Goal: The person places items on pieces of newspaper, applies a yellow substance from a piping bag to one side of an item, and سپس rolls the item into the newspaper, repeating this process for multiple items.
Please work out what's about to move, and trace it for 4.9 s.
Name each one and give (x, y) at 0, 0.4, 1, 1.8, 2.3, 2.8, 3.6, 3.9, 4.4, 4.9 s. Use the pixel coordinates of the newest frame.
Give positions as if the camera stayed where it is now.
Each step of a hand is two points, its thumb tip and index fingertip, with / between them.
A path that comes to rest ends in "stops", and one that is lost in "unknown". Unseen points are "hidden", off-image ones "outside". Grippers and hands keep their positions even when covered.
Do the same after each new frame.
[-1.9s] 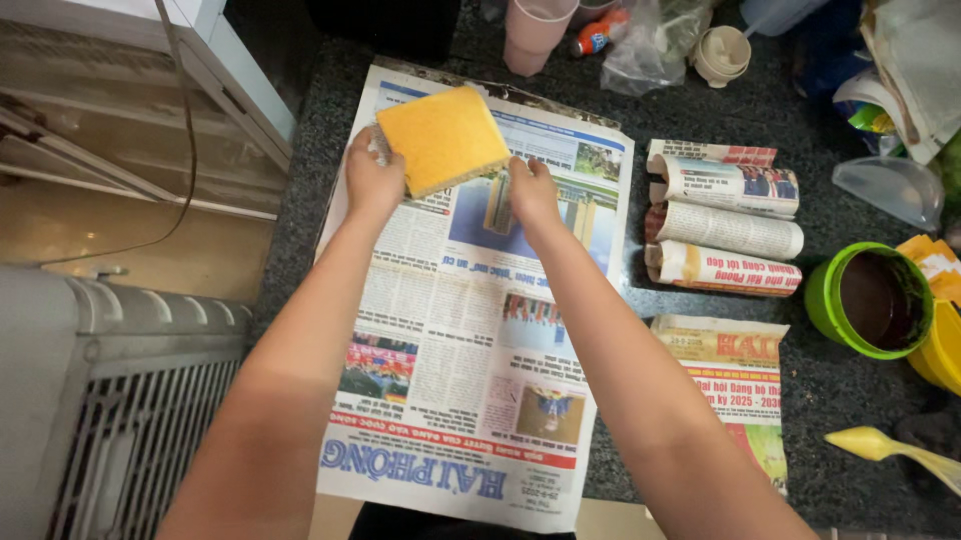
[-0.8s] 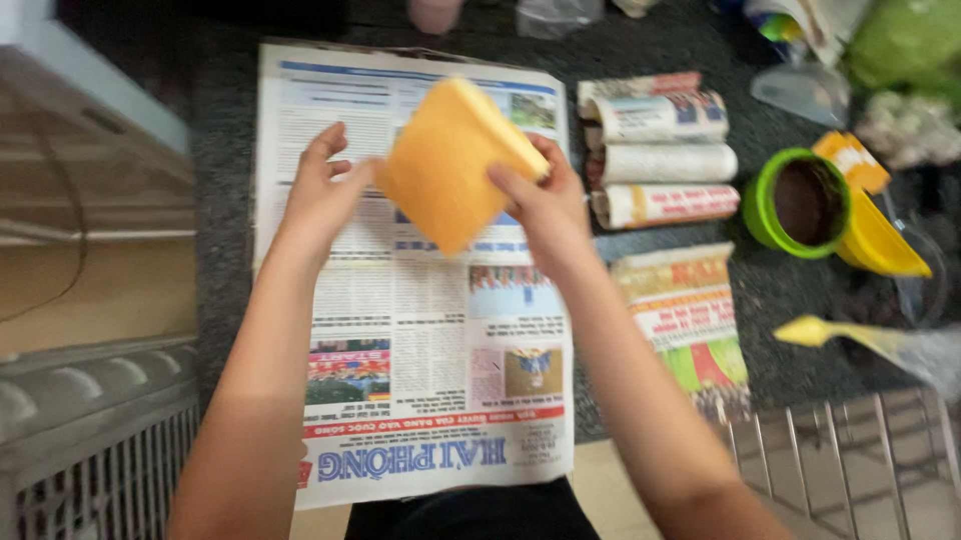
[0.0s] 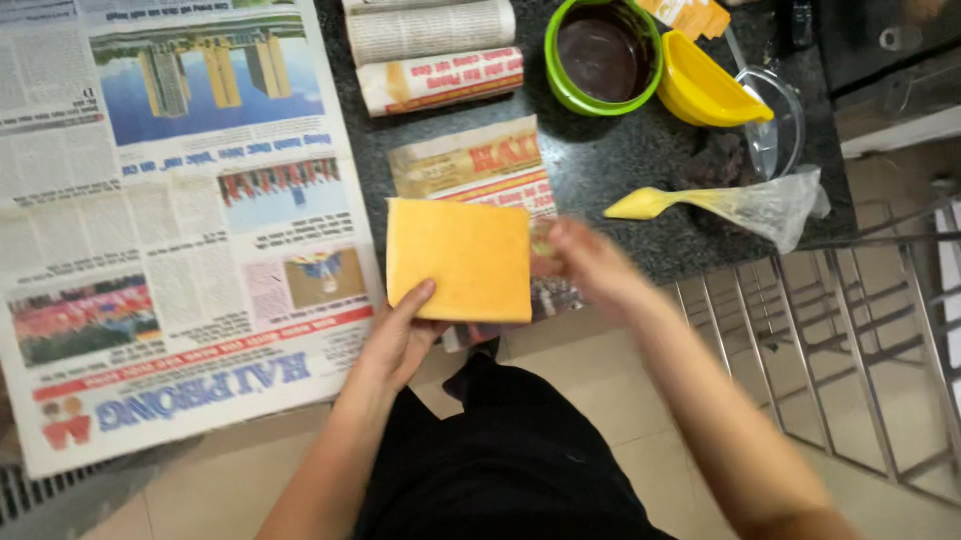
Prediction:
square yellow cake slice: (458, 260) (522, 238) (515, 234) (518, 231) (518, 231) (516, 238) (511, 241) (518, 229) stops
piping bag of yellow cream: (718, 202) (718, 202) (718, 202) (722, 174) (693, 172) (702, 177) (696, 177) (708, 175) (665, 188) (644, 173)
left hand: (428, 284)/(433, 265) (512, 276)/(509, 259) (528, 307)/(521, 301) (449, 236)/(440, 204) (447, 235)/(443, 204) (477, 271)/(480, 268) (468, 275)/(446, 259) (443, 215)/(439, 184) (461, 179)/(465, 159) (453, 174)/(453, 146)
right hand: (553, 227)/(539, 217) (559, 235)/(551, 212) (561, 213)/(568, 177) (702, 187)/(681, 184) (647, 169)/(678, 193) (569, 213)/(566, 215) (636, 190)/(666, 204) (664, 180)/(649, 191) (665, 161)/(634, 189) (621, 148)/(580, 186)

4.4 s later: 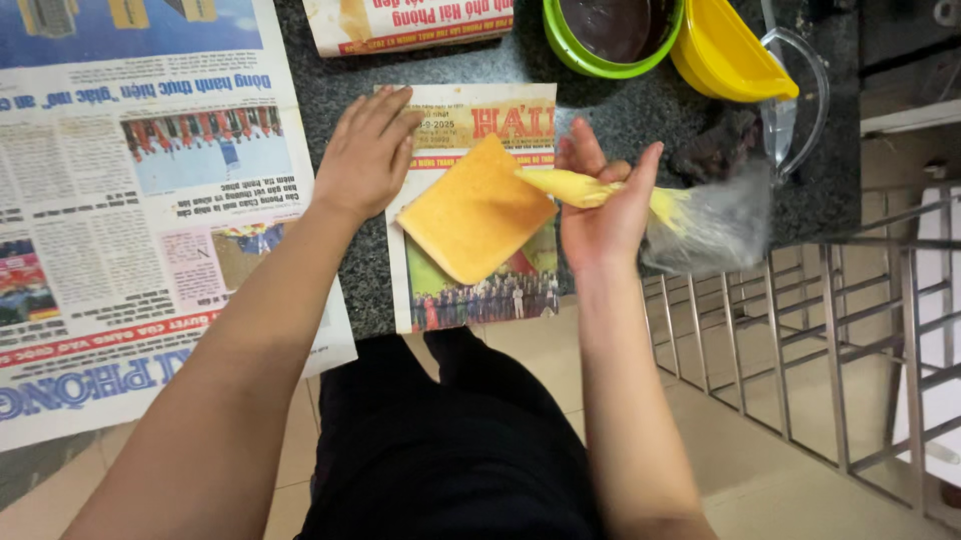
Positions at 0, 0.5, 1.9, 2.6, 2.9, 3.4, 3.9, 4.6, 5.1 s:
square yellow cake slice: (476, 208) (476, 208) (476, 208) (476, 208) (476, 208) (476, 208) (476, 208) (471, 207) (456, 238)
piping bag of yellow cream: (653, 202) (631, 189) (661, 260) (643, 289) (670, 300) (712, 296) (702, 202) (684, 228) (684, 228)
left hand: (409, 140)/(418, 113) (397, 134)/(400, 96) (392, 136)/(390, 100) (394, 136)/(392, 101) (394, 137)/(392, 103) (392, 136)/(390, 102) (386, 124)/(388, 90) stops
right hand: (662, 153)/(617, 185) (610, 131)/(553, 172) (625, 182)/(579, 220) (548, 219)/(518, 268) (592, 224)/(557, 268) (628, 224)/(590, 264) (714, 160)/(679, 166) (514, 99)/(487, 116) (504, 140)/(481, 161)

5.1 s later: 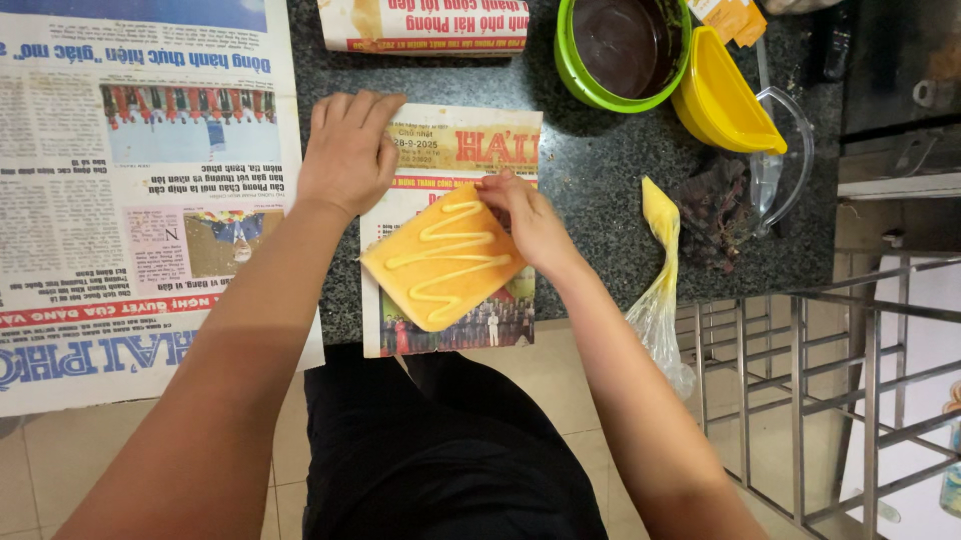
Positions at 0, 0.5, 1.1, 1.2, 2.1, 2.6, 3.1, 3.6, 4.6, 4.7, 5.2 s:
green bowl of chocolate: (623, 45) (623, 45) (564, 122) (539, 134) (527, 161) (516, 168) (490, 154) (460, 160) (482, 182) stops
left hand: (387, 137)/(398, 98) (386, 141)/(398, 101) (378, 144)/(387, 100) (377, 138)/(383, 94) (398, 333)/(344, 289) (413, 351)/(349, 304) (426, 373)/(350, 316) (425, 383)/(355, 323) (419, 388)/(377, 338) (424, 390)/(404, 354) (425, 384)/(431, 373)
right hand: (508, 168)/(481, 184) (639, 104)/(623, 124) (610, 172)/(590, 167) (596, 177)/(575, 176) (580, 190)/(567, 193) (567, 195)/(552, 191) (555, 163)/(543, 159) (526, 147)/(520, 154) (570, 168)/(557, 164) (581, 217)/(582, 206) (490, 369)/(497, 361)

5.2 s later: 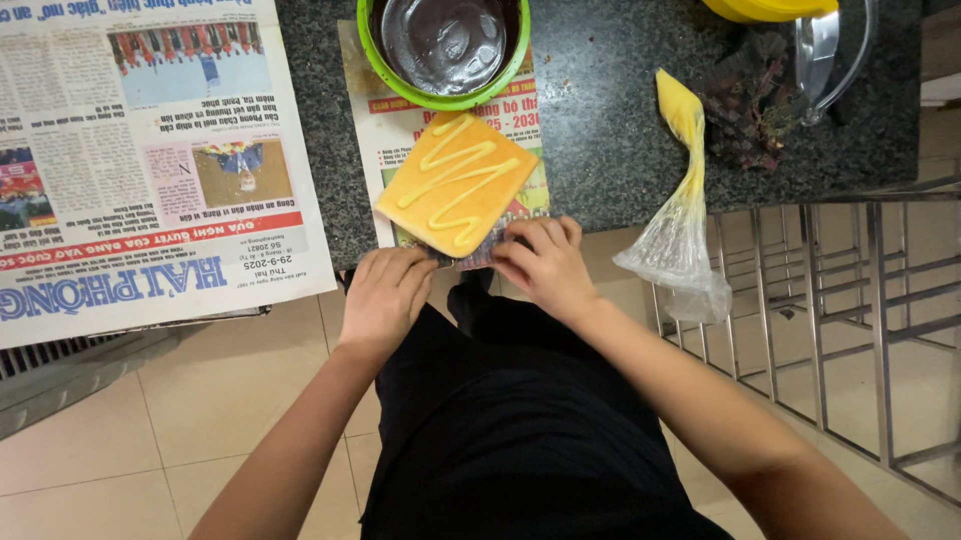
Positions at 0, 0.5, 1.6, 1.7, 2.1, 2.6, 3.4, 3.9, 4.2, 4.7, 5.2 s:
square yellow cake slice: (456, 183) (457, 179) (465, 158) (466, 155) (467, 145) (465, 172) (459, 164) (461, 156) (450, 144) hidden hidden
left hand: (428, 276)/(430, 262) (439, 258)/(440, 247) (441, 203)/(437, 196) (441, 198)/(435, 190) (441, 177)/(435, 171) (442, 220)/(438, 210) (446, 217)/(446, 184) (438, 196)/(443, 175) (430, 165)/(434, 148) (421, 156)/(432, 131) (434, 149)/(442, 114)
right hand: (496, 265)/(499, 252) (492, 247)/(499, 239) (484, 188)/(495, 184) (483, 182)/(495, 179) (483, 167)/(492, 161) (489, 230)/(483, 205) (478, 205)/(460, 187) (478, 190)/(461, 176) (477, 155)/(462, 144) (473, 142)/(497, 115) (515, 125)/(546, 115)

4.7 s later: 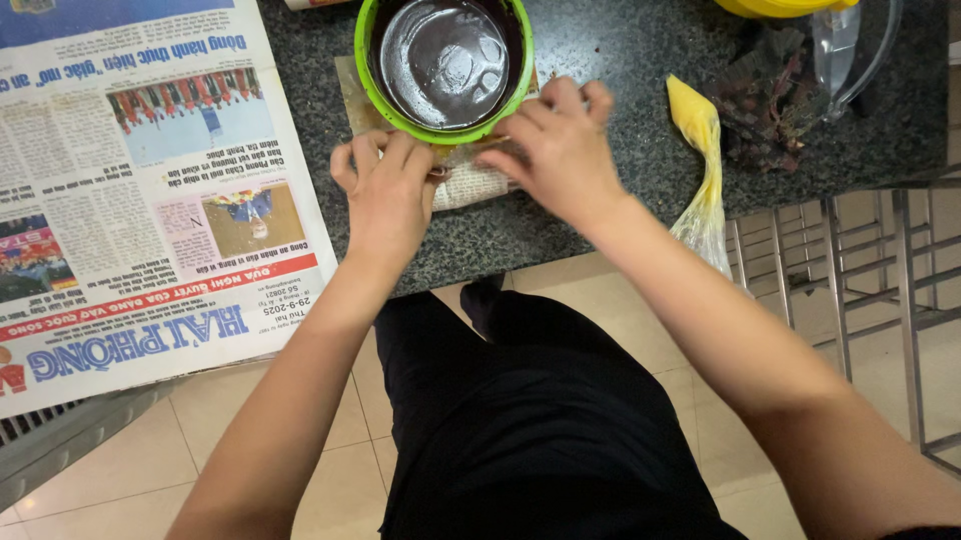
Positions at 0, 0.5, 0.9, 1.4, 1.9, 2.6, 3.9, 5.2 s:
green bowl of chocolate: (443, 58) (443, 58) (443, 58) (441, 41) outside outside stops
small newspaper sheet with red masthead: (458, 168) (461, 160) (457, 153) (458, 152) (456, 125) (453, 100) (449, 104) (442, 53)
left hand: (428, 181)/(437, 157) (441, 174)/(446, 140) (469, 218)/(475, 163) (498, 231)/(499, 174) (501, 215)/(496, 154) (494, 188)/(485, 92) (461, 173)/(447, 98) (439, 72)/(416, 25)
right hand: (480, 163)/(503, 134) (522, 140)/(553, 127) (523, 138)/(557, 128) (522, 32)/(526, 51) (638, 16)/(621, 30) (505, 182)/(496, 121) (475, 165)/(463, 96) (449, 39)/outside

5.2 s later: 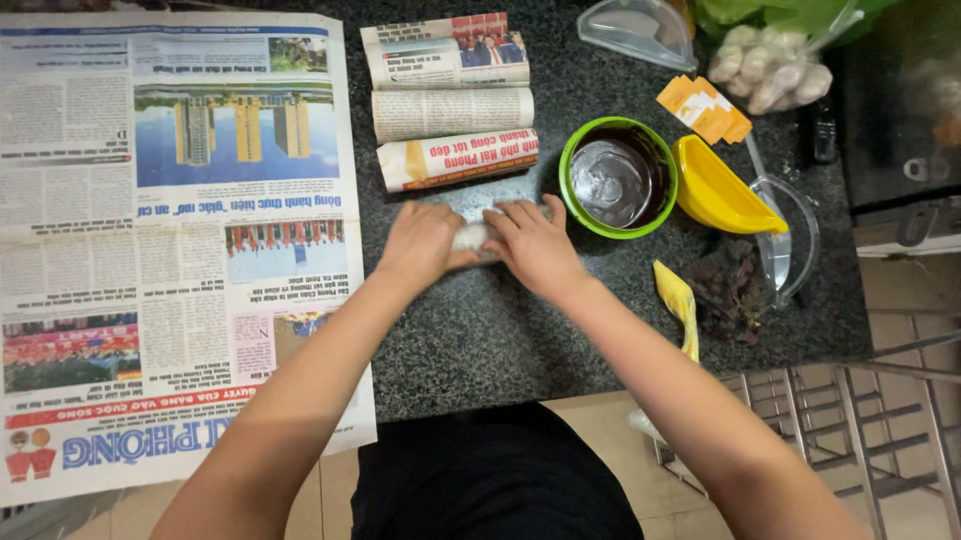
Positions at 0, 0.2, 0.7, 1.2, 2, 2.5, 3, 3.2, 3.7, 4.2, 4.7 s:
small newspaper sheet with red masthead: (470, 237) (473, 195) (453, 201) (469, 197) stops
yellow banana-shaped tray: (724, 189) (724, 189) (724, 189) (716, 183) (486, 316) (496, 314) stops
newspaper-wrapped cake roll with blue photo: (447, 57) (447, 57) (447, 57) (447, 57) (447, 57) (447, 57) (447, 45) (458, 44) (462, 34) (406, 42) (325, 271)
left hand: (473, 262)/(459, 228) (451, 224)/(440, 187) (465, 252)/(455, 204) (528, 323)/(524, 287) (408, 331)/(391, 298) (418, 269)/(413, 239) (475, 202)/(472, 181) (472, 212)/(466, 191) (473, 214)/(468, 196) (363, 135)/(404, 102) (273, 289)/(324, 228)
right hand: (486, 245)/(487, 215) (495, 252)/(496, 220) (664, 250)/(666, 240) (699, 210)/(704, 204) (485, 362)/(486, 340) (493, 223)/(487, 198) (481, 77)/(443, 23) (487, 75)/(449, 29) (487, 53)/(470, 29) (459, 123)/(437, 58) (409, 298)/(406, 263)

